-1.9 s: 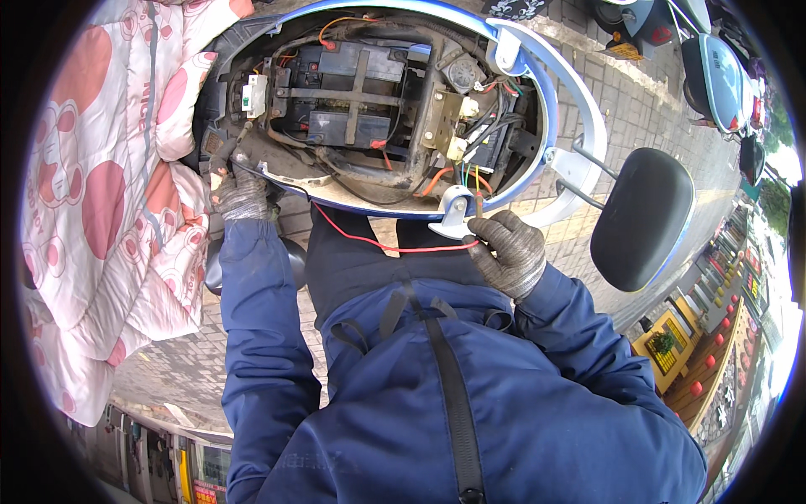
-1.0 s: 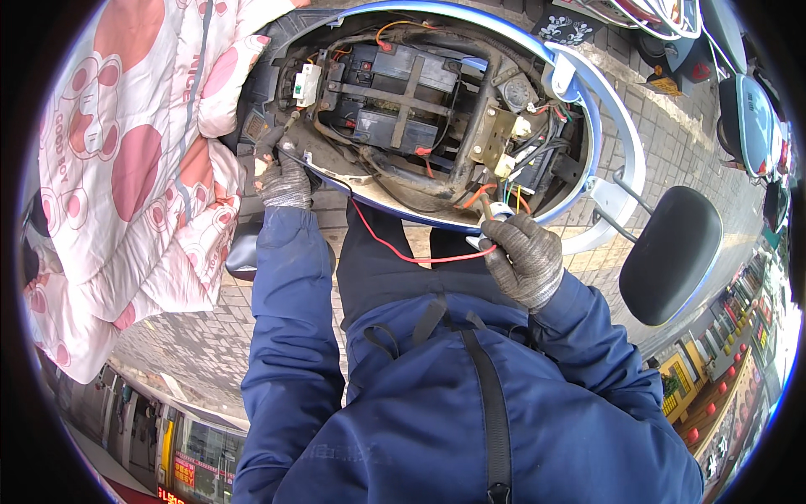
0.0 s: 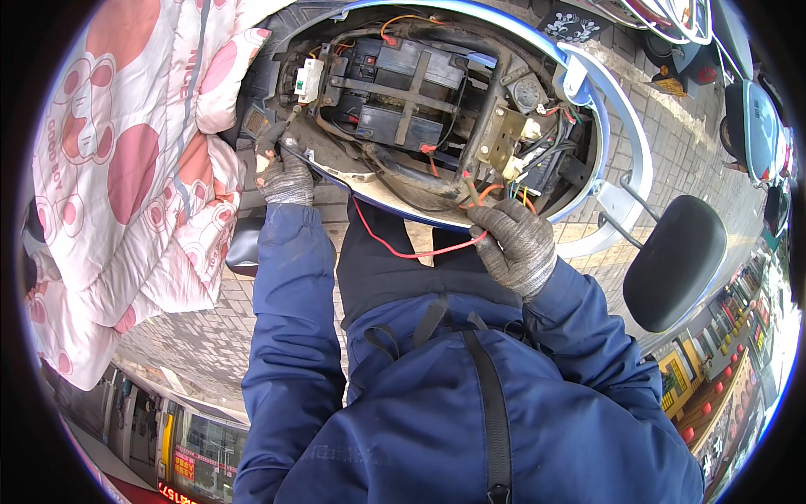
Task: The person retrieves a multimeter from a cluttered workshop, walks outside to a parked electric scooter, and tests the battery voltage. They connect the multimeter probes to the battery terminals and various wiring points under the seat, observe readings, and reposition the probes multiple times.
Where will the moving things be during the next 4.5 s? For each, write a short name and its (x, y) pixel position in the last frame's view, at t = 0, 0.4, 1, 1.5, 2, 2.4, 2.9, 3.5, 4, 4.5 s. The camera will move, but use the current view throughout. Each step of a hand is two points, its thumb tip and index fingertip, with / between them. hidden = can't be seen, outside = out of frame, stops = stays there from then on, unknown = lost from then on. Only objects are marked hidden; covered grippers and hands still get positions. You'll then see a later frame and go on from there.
red multimeter probe with lead: (475, 195) (479, 193) (475, 192) (449, 185) (437, 182) (434, 178) (433, 177) (382, 146) (372, 146) (374, 150)
black multimeter probe with lead: (282, 127) (284, 125) (287, 127) (284, 127) (281, 125) (285, 124) (286, 125) (294, 130) (300, 131) (305, 131)
left hand: (287, 135)/(280, 126) (293, 134)/(285, 122) (295, 130)/(287, 118) (295, 130)/(288, 117) (288, 132)/(284, 119) (289, 131)/(286, 119) (286, 135)/(281, 124) (300, 125)/(295, 113) (307, 128)/(300, 116) (309, 129)/(303, 112)
right hand: (480, 236)/(474, 213) (482, 234)/(478, 212) (478, 229)/(472, 208) (459, 222)/(443, 198) (451, 220)/(435, 197) (448, 218)/(434, 193) (447, 215)/(433, 191) (399, 164)/(387, 151) (386, 164)/(378, 152) (387, 170)/(381, 157)

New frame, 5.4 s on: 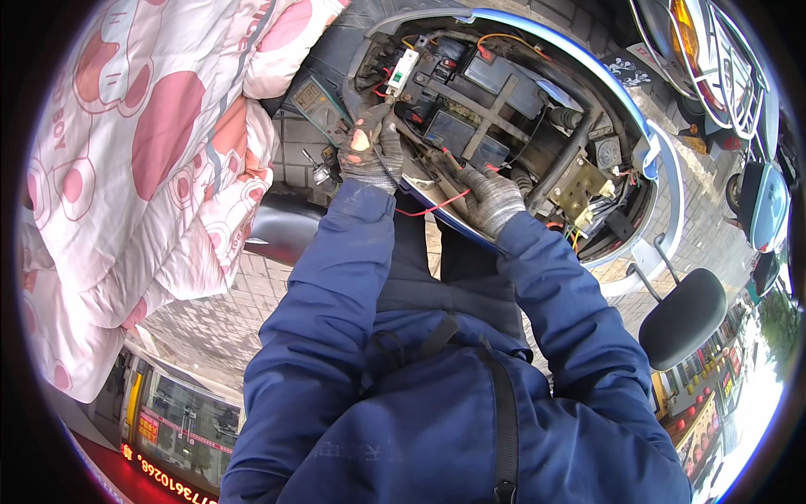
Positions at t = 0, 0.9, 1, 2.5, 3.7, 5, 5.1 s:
black multimeter probe with lead: (379, 123) (322, 131) (323, 130) (365, 126) (365, 117) (371, 119) (371, 119)
left hand: (388, 121)/(383, 106) (332, 127)/(313, 121) (333, 125)/(312, 119) (376, 117)/(374, 104) (377, 113)/(374, 107) (381, 113)/(377, 105) (384, 113)/(381, 104)
right hand: (473, 191)/(464, 173) (475, 207)/(468, 191) (476, 206)/(468, 191) (469, 197)/(464, 180) (457, 180)/(453, 166) stops

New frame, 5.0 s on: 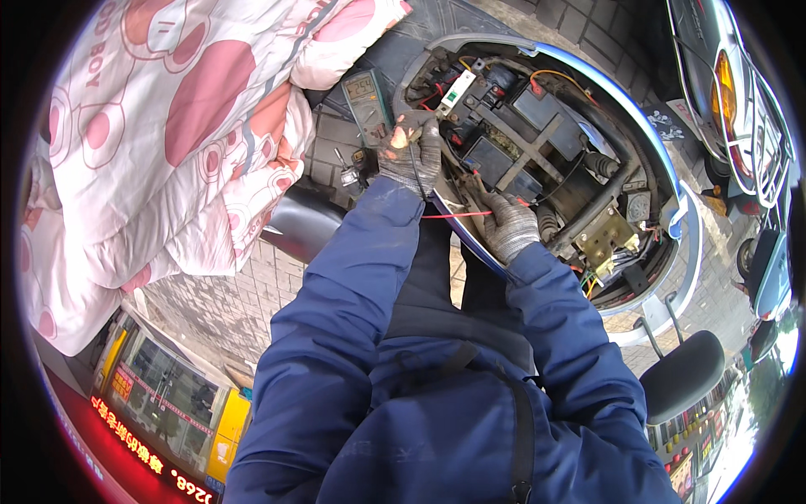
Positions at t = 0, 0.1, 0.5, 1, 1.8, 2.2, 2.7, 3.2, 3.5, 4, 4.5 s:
red multimeter probe with lead: (482, 188) (482, 187) (483, 188) (482, 188) (520, 235) (514, 233) (516, 234) (517, 233) (519, 239) (518, 243) (523, 261)
black multimeter probe with lead: (417, 132) (417, 133) (417, 134) (404, 127) (394, 115) (386, 108) (380, 102) (385, 103) (387, 105) (384, 107) (398, 116)
left hand: (428, 128)/(425, 120) (431, 130)/(429, 120) (431, 129)/(427, 120) (414, 125)/(416, 121) (401, 106)/(402, 104) (387, 104)/(386, 98) (377, 100)/(375, 91) (382, 101)/(379, 94) (387, 105)/(378, 94) (386, 107)/(375, 95) (402, 113)/(393, 105)
right hand: (488, 212)/(485, 197) (488, 212)/(485, 196) (487, 210)/(484, 195) (485, 213)/(483, 195) (509, 267)/(510, 246) (499, 273)/(500, 252) (501, 279)/(505, 250) (500, 279)/(504, 252) (504, 284)/(507, 258) (507, 289)/(508, 262) (508, 294)/(514, 273)

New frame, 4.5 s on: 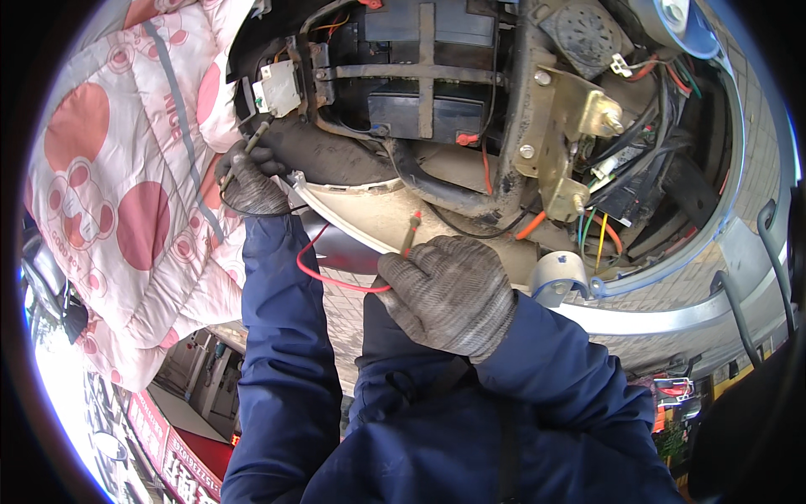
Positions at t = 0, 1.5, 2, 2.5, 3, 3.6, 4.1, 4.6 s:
red multimeter probe with lead: (409, 239) (547, 356) (651, 333) (661, 294) (644, 271) (614, 309) (620, 286) (701, 233)
left hand: (235, 152)/(245, 142) (245, 141)/(256, 127) (244, 135)/(256, 124) (243, 137)/(255, 123) (246, 136)/(259, 124) (242, 137)/(253, 127) stops
right hand: (390, 297)/(389, 265) (483, 410)/(497, 397) (594, 385)/(624, 375) (620, 362)/(643, 340) (623, 345)/(643, 308) (593, 347)/(608, 332) (600, 330)/(614, 311) (664, 306)/(686, 281)

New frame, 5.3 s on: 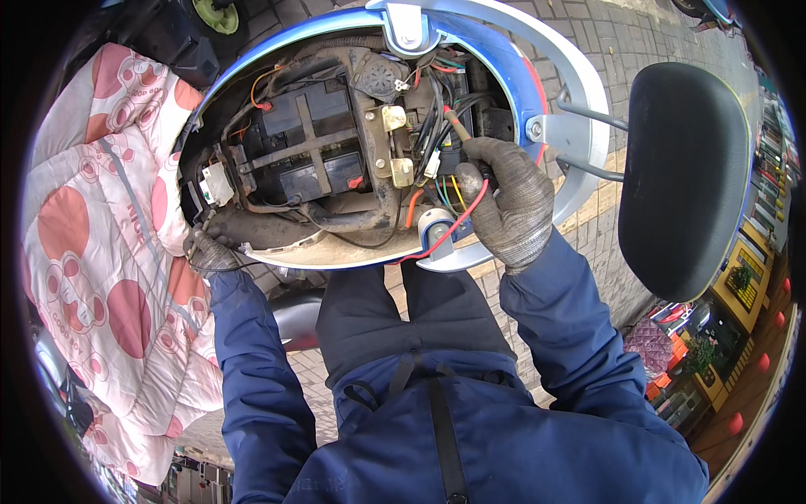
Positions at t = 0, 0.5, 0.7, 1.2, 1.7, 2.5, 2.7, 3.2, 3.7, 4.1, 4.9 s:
red multimeter probe with lead: (461, 131) (463, 148) (480, 151) (485, 142) (482, 141) (483, 145) (483, 143) (485, 143) (485, 142) (490, 139) (493, 135)
right hand: (468, 171)/(472, 145) (471, 189)/(474, 162) (487, 184)/(490, 171) (505, 172)/(495, 151) (507, 163)/(498, 148) (506, 163)/(498, 148) (508, 161)/(498, 148) (506, 159)/(497, 147) (512, 157)/(501, 144) (522, 154)/(513, 139) (521, 153)/(514, 139)

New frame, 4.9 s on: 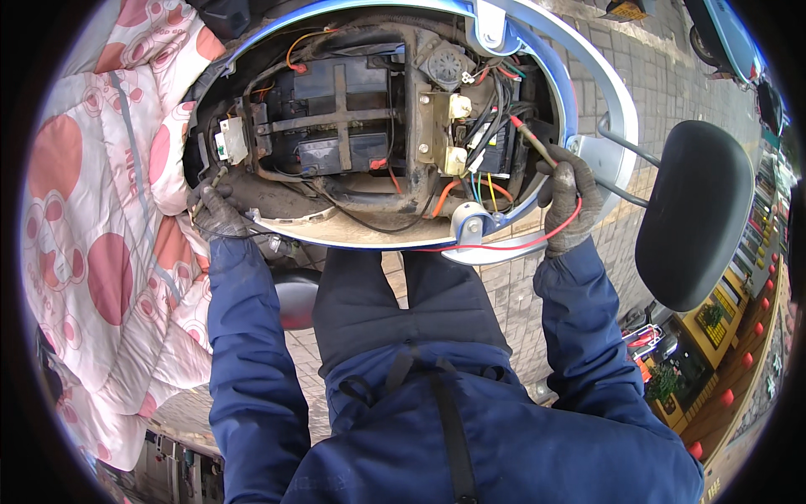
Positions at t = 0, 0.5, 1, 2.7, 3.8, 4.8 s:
red multimeter probe with lead: (536, 144) (520, 116) (532, 117) (529, 121) (529, 114) (502, 95)
black multimeter probe with lead: (208, 192) (212, 189) (208, 187) (192, 190) (189, 193) (206, 189)
left hand: (203, 187)/(211, 178) (207, 185)/(214, 177) (203, 180)/(211, 175) (191, 184)/(203, 176) (186, 187)/(195, 178) (202, 185)/(213, 174)
right hand: (562, 165)/(553, 151) (541, 143)/(538, 127) (544, 136)/(540, 119) (518, 129)/(529, 106) (494, 143)/(504, 116) (506, 112)/(499, 92)

